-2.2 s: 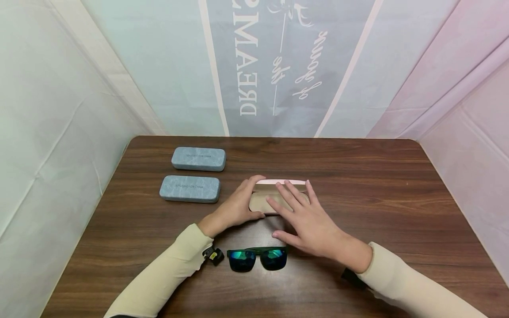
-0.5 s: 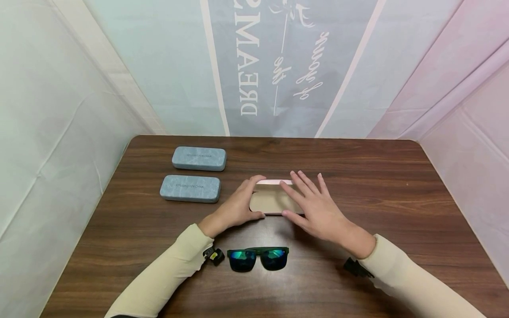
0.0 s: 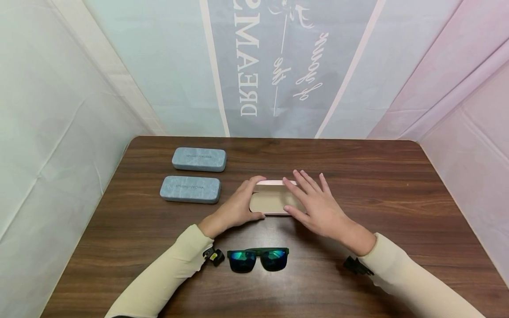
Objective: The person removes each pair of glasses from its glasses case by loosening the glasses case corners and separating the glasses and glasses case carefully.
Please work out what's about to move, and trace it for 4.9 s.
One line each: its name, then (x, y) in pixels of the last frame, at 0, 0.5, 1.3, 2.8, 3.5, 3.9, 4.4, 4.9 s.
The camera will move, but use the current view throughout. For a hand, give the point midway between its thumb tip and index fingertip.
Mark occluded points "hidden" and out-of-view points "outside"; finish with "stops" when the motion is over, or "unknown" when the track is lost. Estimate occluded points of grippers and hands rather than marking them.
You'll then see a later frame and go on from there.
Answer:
right hand: (289, 195) (292, 190) (299, 181) (303, 180) (300, 183) (299, 184) stops

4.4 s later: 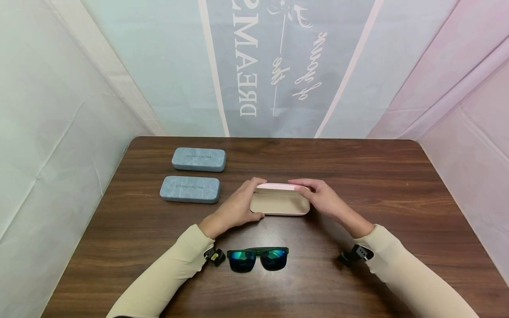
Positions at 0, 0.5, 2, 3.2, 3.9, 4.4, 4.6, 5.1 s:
right hand: (296, 186) (297, 187) (297, 191) (297, 195) (297, 207) stops

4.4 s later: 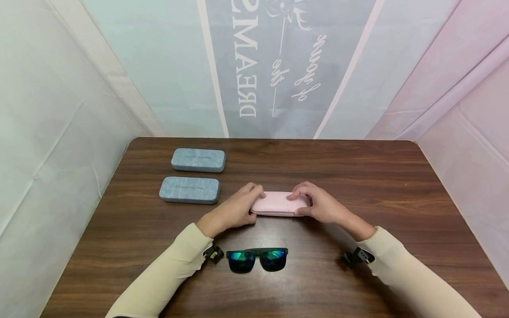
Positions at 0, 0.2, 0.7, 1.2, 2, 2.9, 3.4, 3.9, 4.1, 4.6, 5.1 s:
pink glasses case: (281, 204) (280, 204) (280, 204) (280, 204) (279, 205) (279, 205) (282, 201) (286, 195) (288, 193) (292, 187) (298, 180)
left hand: (263, 208) (263, 208) (269, 209) (269, 208) (269, 206) (271, 206) (273, 203) (278, 196) (279, 193) (285, 187) (290, 180)
right hand: (297, 208) (296, 208) (296, 207) (295, 203) (293, 207) (294, 206) (297, 203) (302, 196) (304, 194) (310, 188) (315, 180)

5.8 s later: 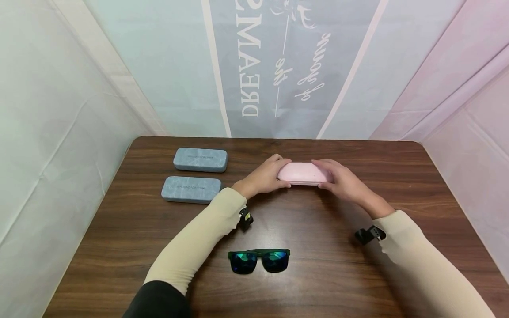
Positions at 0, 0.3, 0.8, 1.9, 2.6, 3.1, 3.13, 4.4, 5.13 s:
pink glasses case: (304, 173) (305, 170) (307, 164) stops
left hand: (296, 173) (297, 170) (299, 164) (301, 160) (301, 161) (301, 161) (301, 161) (311, 155) (313, 158)
right hand: (321, 173) (321, 170) (324, 165) (324, 160) (323, 161) (324, 161) (324, 161) (322, 163) (316, 166)

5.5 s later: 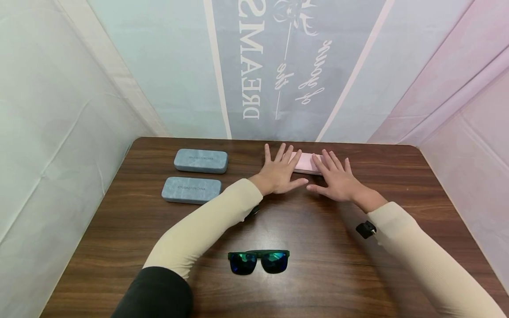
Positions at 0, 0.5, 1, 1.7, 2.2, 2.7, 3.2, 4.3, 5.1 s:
left hand: (309, 165) (307, 169) (299, 175) (292, 180) unknown

